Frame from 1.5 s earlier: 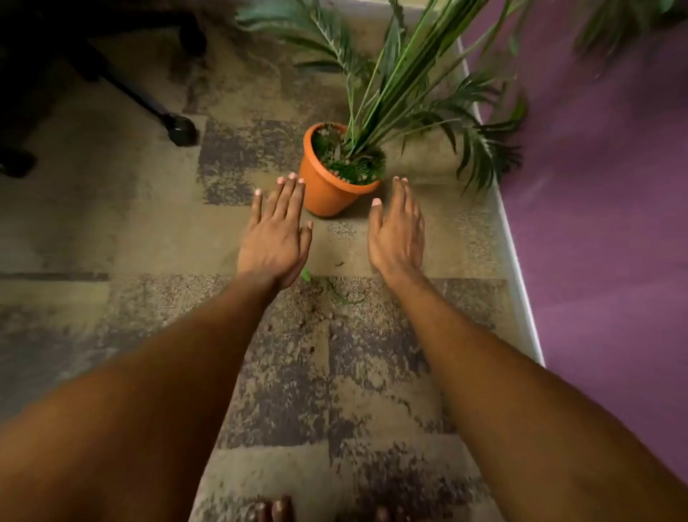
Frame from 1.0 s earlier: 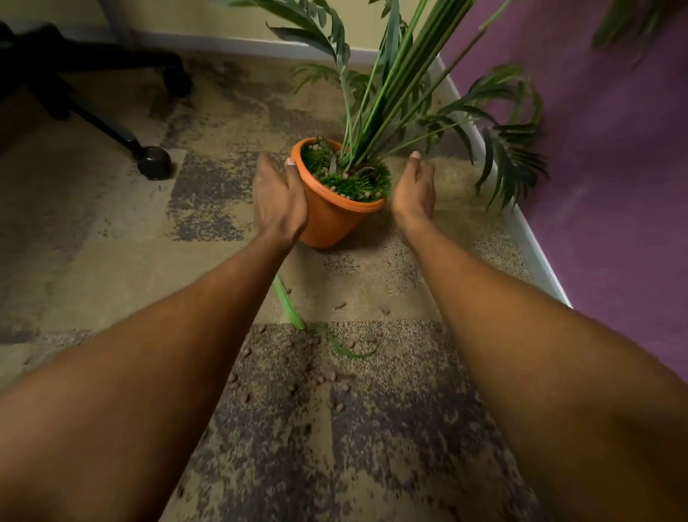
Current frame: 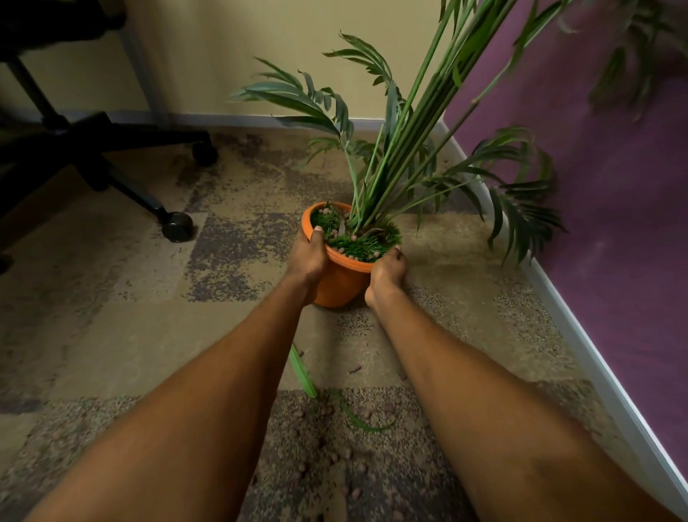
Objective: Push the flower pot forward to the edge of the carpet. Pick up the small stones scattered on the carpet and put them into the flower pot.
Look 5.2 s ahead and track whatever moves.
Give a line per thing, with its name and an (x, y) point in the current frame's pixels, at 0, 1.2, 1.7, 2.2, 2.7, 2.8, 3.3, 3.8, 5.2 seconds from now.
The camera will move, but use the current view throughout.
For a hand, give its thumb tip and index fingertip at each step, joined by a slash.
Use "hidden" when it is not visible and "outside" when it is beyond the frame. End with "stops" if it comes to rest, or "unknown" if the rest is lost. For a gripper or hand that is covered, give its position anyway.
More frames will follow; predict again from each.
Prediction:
orange flower pot with green plant: (346, 256) (323, 264) (322, 265) (328, 264) (326, 264) (327, 263) (324, 270) stops
left hand: (315, 227)/(318, 225) (279, 248)/(287, 250) (278, 252)/(281, 252) (287, 256)/(284, 255) (290, 255)/(285, 257) (291, 254)/(286, 258) (271, 291)/(253, 279) (239, 398)/(228, 355) (223, 379)/(215, 346)
right hand: (396, 247)/(389, 251) (374, 247)/(366, 250) (373, 248)/(367, 249) (376, 240)/(367, 242) (372, 235)/(369, 246) (366, 238)/(370, 250) (359, 281)/(371, 276) (287, 391)/(288, 359) (290, 313)/(281, 313)

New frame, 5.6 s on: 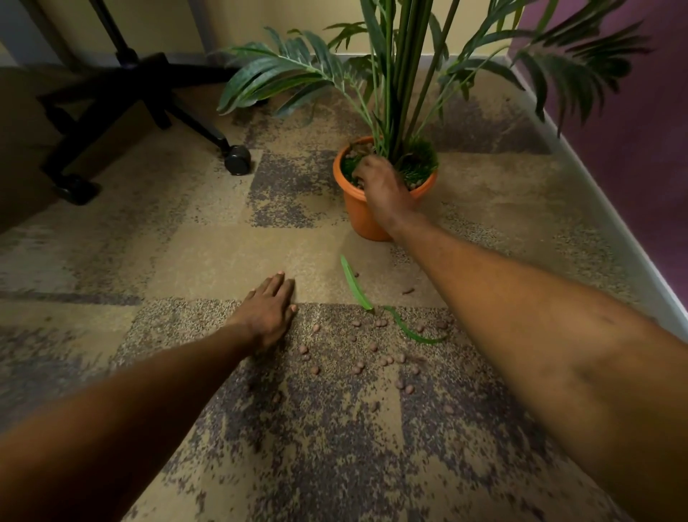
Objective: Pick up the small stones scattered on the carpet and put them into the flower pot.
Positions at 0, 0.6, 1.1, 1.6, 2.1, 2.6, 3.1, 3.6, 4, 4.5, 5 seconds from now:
left hand: (295, 303)/(289, 276) (257, 307)/(251, 273) (221, 358)/(217, 322) (236, 357)/(235, 321) (236, 354)/(236, 319) (274, 323)/(271, 291) (292, 313)/(286, 284) stops
right hand: (367, 179)/(358, 174) (339, 220)/(326, 207) (291, 367)/(252, 347) (241, 404)/(228, 393) (261, 408)/(251, 405) (289, 360)/(269, 355) (352, 185)/(349, 175) (363, 166)/(355, 165) (315, 251)/(312, 243) (263, 440)/(245, 429) (292, 385)/(280, 381)

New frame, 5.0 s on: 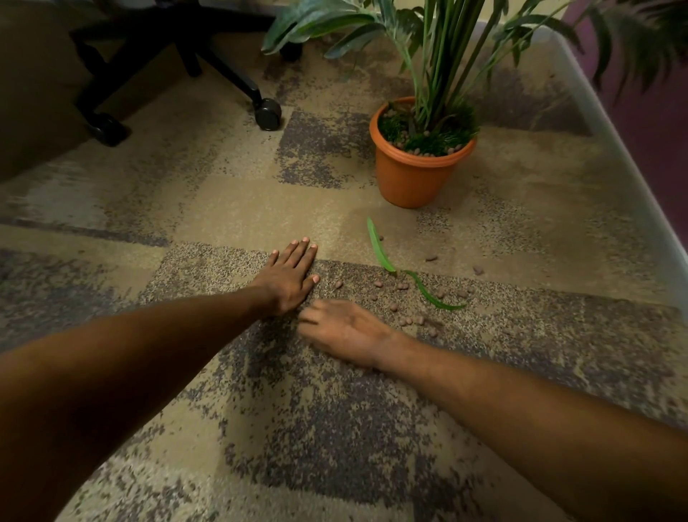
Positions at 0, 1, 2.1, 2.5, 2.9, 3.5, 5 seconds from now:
left hand: (316, 274)/(311, 242) (316, 272)/(311, 241) (315, 272)/(310, 242) (315, 271)/(311, 243) (316, 271)/(310, 243) (316, 274)/(311, 245) (337, 279)/(335, 247)
right hand: (313, 333)/(302, 328) (326, 297)/(319, 298) (407, 120)/(400, 101) (389, 165)/(385, 159) (349, 275)/(340, 261) (328, 325)/(331, 320) (399, 194)/(395, 187)

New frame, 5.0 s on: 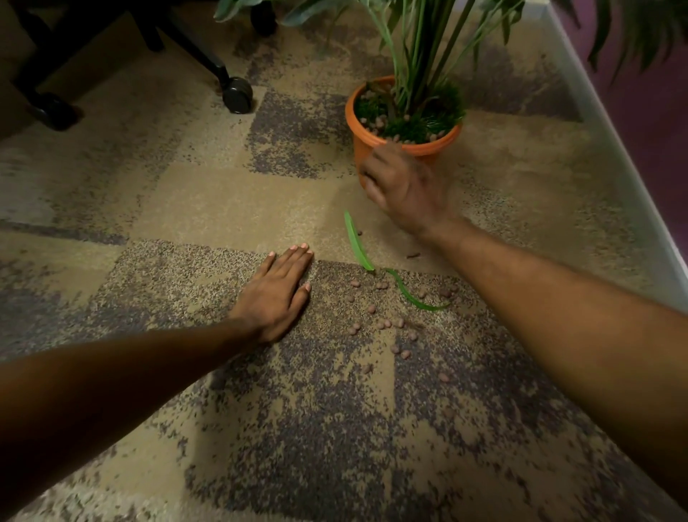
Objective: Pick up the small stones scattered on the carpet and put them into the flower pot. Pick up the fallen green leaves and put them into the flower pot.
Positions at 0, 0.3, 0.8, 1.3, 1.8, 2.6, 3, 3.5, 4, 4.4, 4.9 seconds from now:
broad light green leaf: (356, 243) (356, 243) (368, 241) (355, 225) (370, 140) (371, 113) (385, 126) stops
thin curved green leaf: (412, 298) (412, 298) (412, 298) (412, 298) (412, 298) (412, 298) (412, 298) (419, 301) (392, 184) (359, 116) (365, 108)
left hand: (311, 279)/(308, 245) (355, 270)/(356, 235) (357, 253)/(368, 249) (336, 220)/(339, 217) (319, 226)/(319, 215) (322, 269)/(320, 239) (322, 268)/(320, 238) (324, 267)/(320, 236) (330, 272)/(324, 239) (328, 275)/(323, 242) (326, 278)/(320, 244)
right hand: (376, 186)/(372, 179) (387, 233)/(378, 223) (392, 259)/(374, 231) (364, 239)/(357, 207) (389, 154)/(382, 145) (392, 111)/(387, 114) (374, 134)/(378, 117) (392, 275)/(390, 268) (392, 181)/(389, 185) (393, 131)/(392, 124) (392, 112)/(385, 110)

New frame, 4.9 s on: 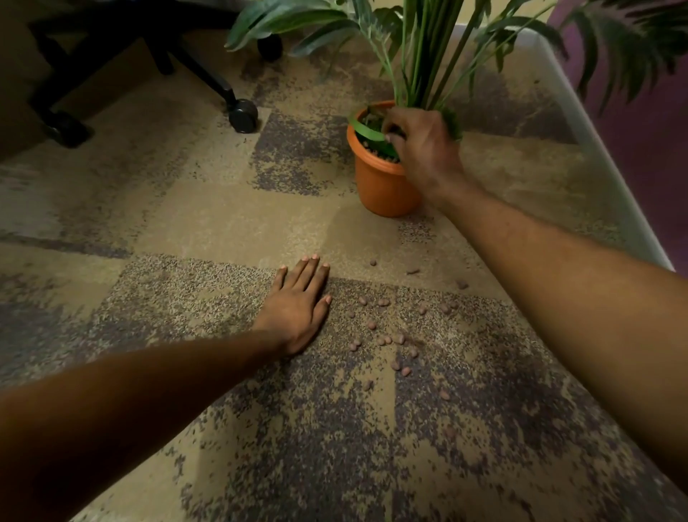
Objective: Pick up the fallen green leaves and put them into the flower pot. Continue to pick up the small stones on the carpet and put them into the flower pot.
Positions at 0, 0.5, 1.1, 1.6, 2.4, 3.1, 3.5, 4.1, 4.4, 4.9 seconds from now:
thin curved green leaf: (368, 130) (378, 130) (382, 135) stops
small round brown stone: (373, 263) (373, 263) (386, 259) (398, 256) hidden hidden hidden hidden hidden hidden
small elongated brown stone: (413, 271) (413, 271) hidden hidden (384, 202) hidden hidden hidden hidden hidden
left hand: (328, 293)/(322, 260) (328, 294)/(322, 260) (328, 293)/(322, 259) (328, 293)/(322, 259) (327, 294)/(322, 260) (327, 295)/(322, 261) (328, 294)/(323, 260) (358, 317)/(366, 282) (354, 308)/(360, 301) (350, 219)/(357, 227)
right hand: (393, 135)/(387, 132) (399, 134)/(403, 127) (373, 271)/(361, 258) (401, 258)/(398, 265) (383, 208)/(384, 201) (390, 117)/(387, 142) (382, 188)/(381, 171) (382, 311)/(375, 300) (375, 309)/(368, 306) (381, 304)/(371, 304)

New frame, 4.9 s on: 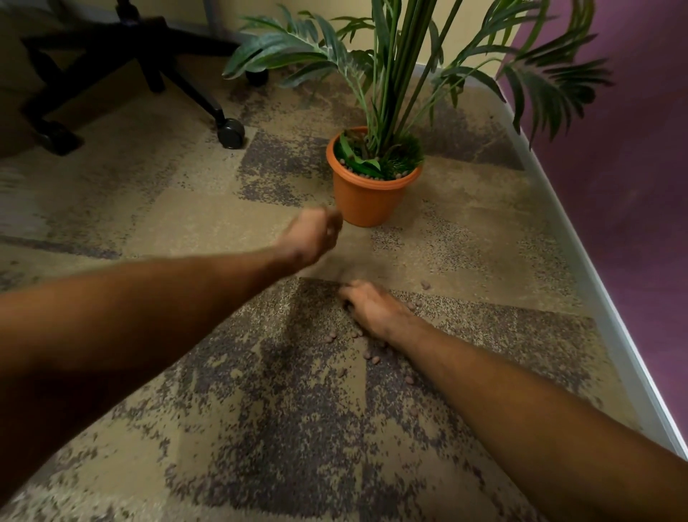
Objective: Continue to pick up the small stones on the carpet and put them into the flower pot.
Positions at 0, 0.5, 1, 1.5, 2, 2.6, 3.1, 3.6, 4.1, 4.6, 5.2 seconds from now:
small gray-brown stone: (426, 285) (426, 285) (426, 285) (426, 285) (426, 285) (426, 286) (426, 286) (423, 298) (417, 207) (393, 159) hidden
left hand: (327, 225)/(333, 231) (340, 161)/(350, 157) (326, 201)/(328, 183) (320, 300)/(315, 270) (321, 301)/(317, 270) (374, 300)/(373, 267) (406, 307)/(411, 279) (408, 304)/(415, 305) (405, 302)/(412, 305) (330, 196)/(340, 197) (363, 145)/(371, 136)
right hand: (354, 301)/(346, 302) (359, 271)/(355, 279) (386, 177)/(379, 172) (358, 147)/(353, 149) (371, 162)/(363, 143) (432, 280)/(422, 261) (431, 296)/(422, 291) (421, 308)/(418, 304) (416, 208)/(415, 210) (397, 165)/(395, 155) (414, 222)/(414, 214)

